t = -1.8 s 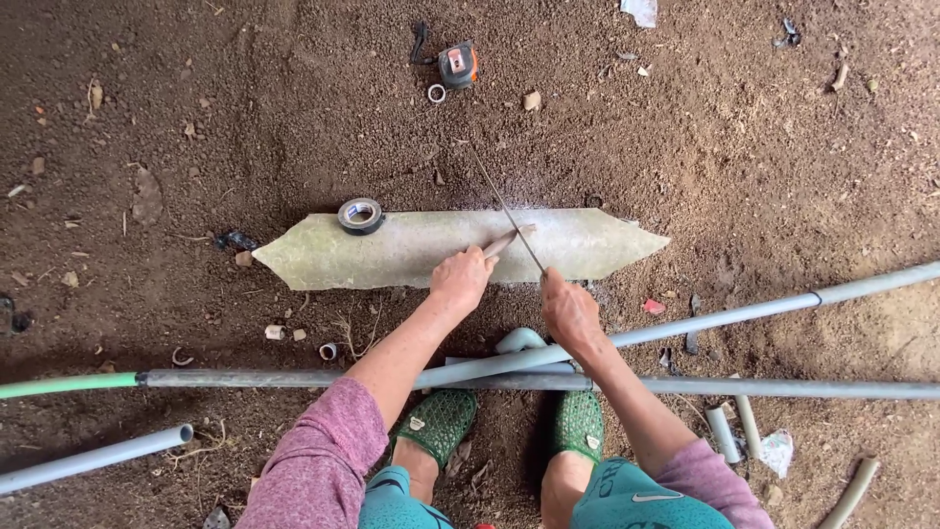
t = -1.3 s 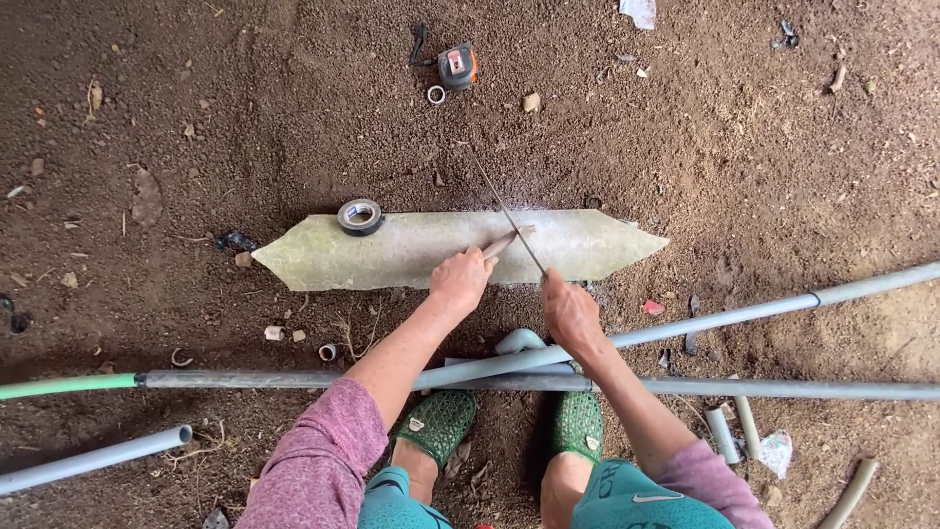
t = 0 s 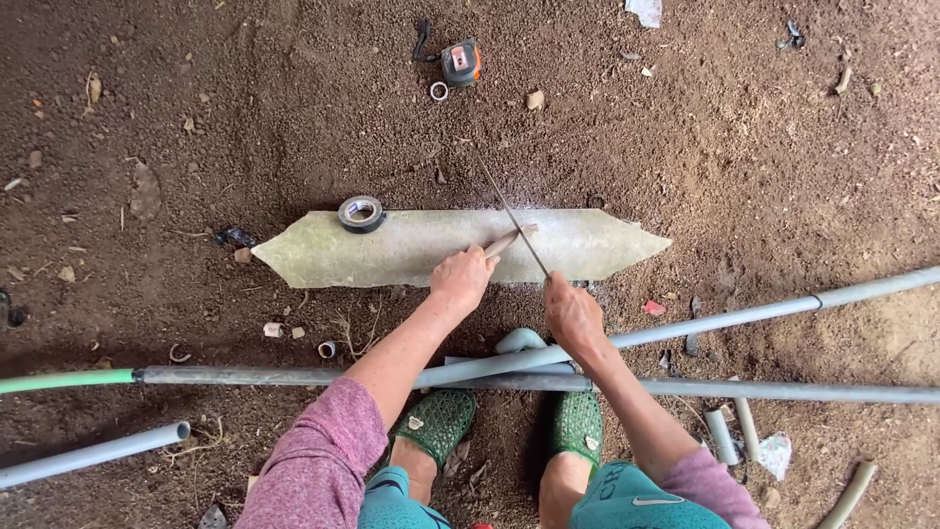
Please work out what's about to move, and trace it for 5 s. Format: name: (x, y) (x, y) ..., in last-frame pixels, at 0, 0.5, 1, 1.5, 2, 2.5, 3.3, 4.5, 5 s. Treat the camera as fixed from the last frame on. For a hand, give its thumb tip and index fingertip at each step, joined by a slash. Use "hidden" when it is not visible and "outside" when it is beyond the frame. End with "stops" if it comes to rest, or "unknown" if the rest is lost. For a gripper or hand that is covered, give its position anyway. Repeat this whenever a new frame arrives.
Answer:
thin metal hacksaw: (511, 217) (519, 238) (515, 281) (522, 272) (519, 261) (515, 253) (511, 247) (515, 256) (516, 255)
short grey-beige pipe piece: (501, 244) (507, 261) (504, 310) (508, 297) (504, 286) (500, 281) (500, 276) stops
left hand: (493, 259)/(480, 270) (496, 274)/(485, 287) (501, 323)/(485, 333) (503, 307)/(486, 315) (496, 298)/(481, 307) (493, 294)/(479, 304) (493, 295)/(477, 303) stops
right hand: (548, 286)/(550, 296) (555, 304)/(553, 314) (553, 347)/(553, 354) (557, 333)/(560, 344) (555, 324)/(558, 333) (553, 324)/(552, 328) (547, 318)/(547, 326) (556, 334)/(554, 340) (558, 334)/(556, 341)

